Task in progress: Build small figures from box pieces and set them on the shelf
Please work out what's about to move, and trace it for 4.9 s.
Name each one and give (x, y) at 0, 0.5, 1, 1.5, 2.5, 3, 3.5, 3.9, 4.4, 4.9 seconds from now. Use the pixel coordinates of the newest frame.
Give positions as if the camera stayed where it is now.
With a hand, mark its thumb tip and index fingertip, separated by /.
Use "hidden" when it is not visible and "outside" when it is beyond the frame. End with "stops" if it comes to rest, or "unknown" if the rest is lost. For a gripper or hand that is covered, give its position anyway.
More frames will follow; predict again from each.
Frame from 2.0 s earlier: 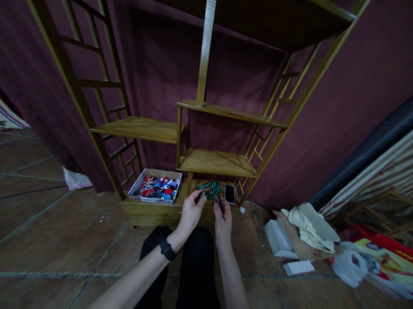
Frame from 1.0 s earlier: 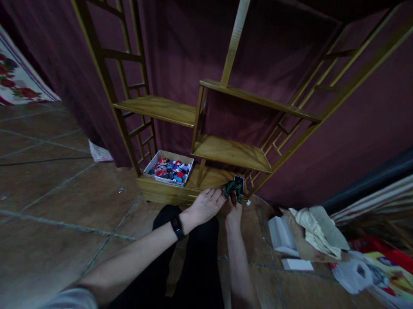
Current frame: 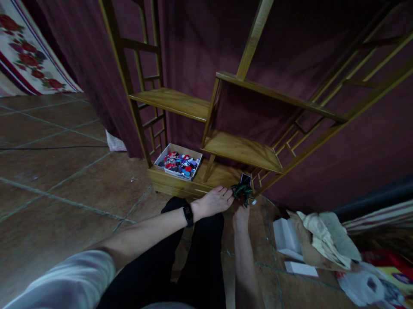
green and black toy figure: (243, 191) (246, 181) (268, 132) (314, 67) (319, 76) (310, 83) (313, 83) (317, 86) stops
left hand: (229, 200)/(233, 197) (235, 187)/(235, 187) (268, 141)/(264, 135) (324, 77)/(316, 67) (312, 84)/(311, 75) (301, 94)/(299, 86) (306, 91)/(308, 81) (228, 184)/(235, 184) (166, 172)/(169, 170) (165, 163)/(165, 165)
right hand: (235, 196)/(238, 189) (244, 189)/(250, 182) (277, 149)/(282, 141) (328, 88)/(332, 79) unknown

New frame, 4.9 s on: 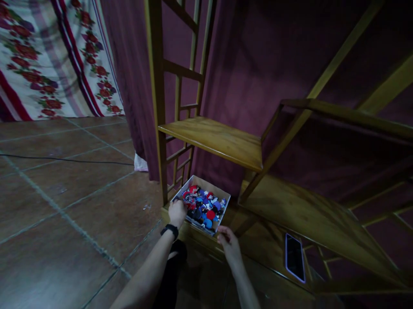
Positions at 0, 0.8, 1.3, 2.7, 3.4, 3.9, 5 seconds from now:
silver deer figure: (188, 203) (202, 226) (214, 241) (222, 266) (221, 265) (225, 269) (228, 266)
left hand: (186, 205)/(185, 206) (204, 235)/(205, 233) (211, 253)/(216, 249) (214, 286)/(205, 262) (215, 291)/(214, 279) (220, 295)/(221, 281) (221, 297)/(217, 279)
right hand: (220, 234)/(219, 229) (217, 233)/(212, 228) (226, 250)/(219, 245) (233, 280)/(227, 270) (231, 277)/(227, 265) (227, 285)/(221, 274) (226, 290)/(221, 269)

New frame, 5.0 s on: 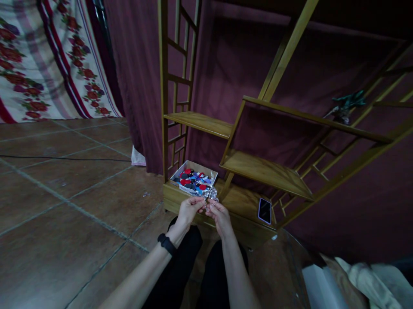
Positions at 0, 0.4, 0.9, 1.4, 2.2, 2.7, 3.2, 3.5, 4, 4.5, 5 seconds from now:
left hand: (207, 202)/(205, 201) (201, 199)/(199, 197) (205, 202)/(205, 202) (203, 202)/(203, 200) (212, 207)/(212, 206) (209, 204)/(207, 201) (207, 203)/(207, 201) (204, 201)/(204, 201) (204, 207)/(205, 203) (206, 209)/(208, 206) (202, 211)/(203, 211)
right hand: (210, 205)/(208, 201) (213, 206)/(212, 201) (213, 205)/(212, 201) (217, 204)/(215, 200) (213, 204)/(212, 202) (216, 203)/(213, 201) (217, 203)/(213, 200) (215, 205)/(213, 201) (215, 208)/(213, 204) (218, 212)/(217, 208) (214, 211)/(213, 212)

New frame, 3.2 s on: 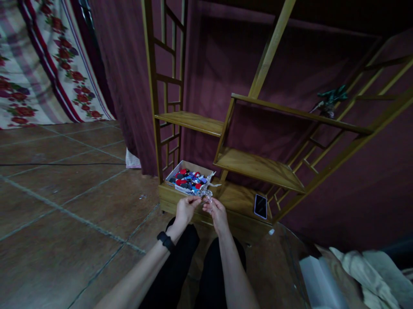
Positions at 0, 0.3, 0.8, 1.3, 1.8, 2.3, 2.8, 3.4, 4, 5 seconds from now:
silver deer figure: (206, 193) (204, 193) (205, 194) (209, 195) (206, 196) (203, 200) (204, 202) (202, 199) (199, 199) (207, 195)
left hand: (201, 201)/(201, 199) (198, 199)/(199, 199) (198, 205)/(199, 201) (200, 207)/(203, 204) (197, 209)/(198, 209) (193, 211)/(195, 210) (192, 211)/(195, 211) (195, 205)/(196, 205) (204, 203)/(202, 204) (202, 204)/(203, 202)
right hand: (211, 200)/(207, 198) (209, 202)/(208, 199) (209, 206)/(207, 202) (213, 209)/(211, 206) (208, 209)/(208, 209) (206, 211)/(204, 210) (205, 214)/(203, 213) (201, 214)/(200, 212) (204, 206)/(201, 205) (205, 206)/(203, 205)

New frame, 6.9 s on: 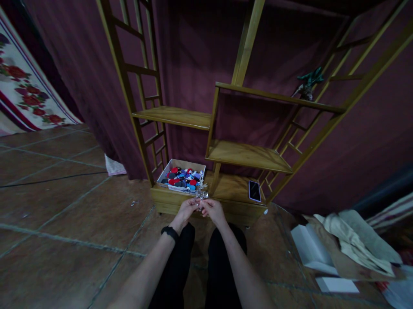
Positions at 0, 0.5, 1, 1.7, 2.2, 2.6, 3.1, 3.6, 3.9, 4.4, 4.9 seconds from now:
silver deer figure: (201, 195) (202, 197) (206, 191) (205, 191) (206, 195) (206, 195) (207, 190) (215, 182) (229, 162) (244, 142) (239, 138)
left hand: (204, 206)/(203, 202) (204, 205)/(204, 202) (199, 200)/(200, 200) (199, 203)/(201, 200) (196, 207)/(199, 204) (195, 209)/(198, 205) (198, 201)/(199, 199) (218, 197)/(216, 198) (230, 181)/(227, 180) (242, 162)/(238, 160) (236, 154)/(233, 155)
right hand: (202, 202)/(200, 204) (210, 201)/(207, 199) (211, 199)/(209, 200) (208, 201)/(207, 202) (208, 203)/(206, 202) (206, 203)/(204, 201) (209, 207)/(208, 202) (210, 212)/(206, 203) (239, 192)/(231, 181) (260, 167)/(253, 161) (255, 160)/(249, 154)

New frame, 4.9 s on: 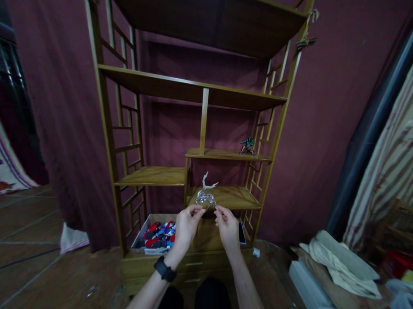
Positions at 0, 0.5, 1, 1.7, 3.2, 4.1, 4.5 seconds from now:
silver deer figure: (206, 196) (207, 196) (215, 217) (207, 255) (197, 262) stops
left hand: (205, 210)/(203, 210) (200, 211)/(201, 209) (203, 230)/(205, 227) (196, 269)/(198, 264) (183, 273)/(187, 269) stops
right hand: (219, 212)/(216, 207) (214, 211)/(212, 207) (210, 224)/(208, 222) (203, 260)/(202, 259) (200, 270)/(199, 273) stops

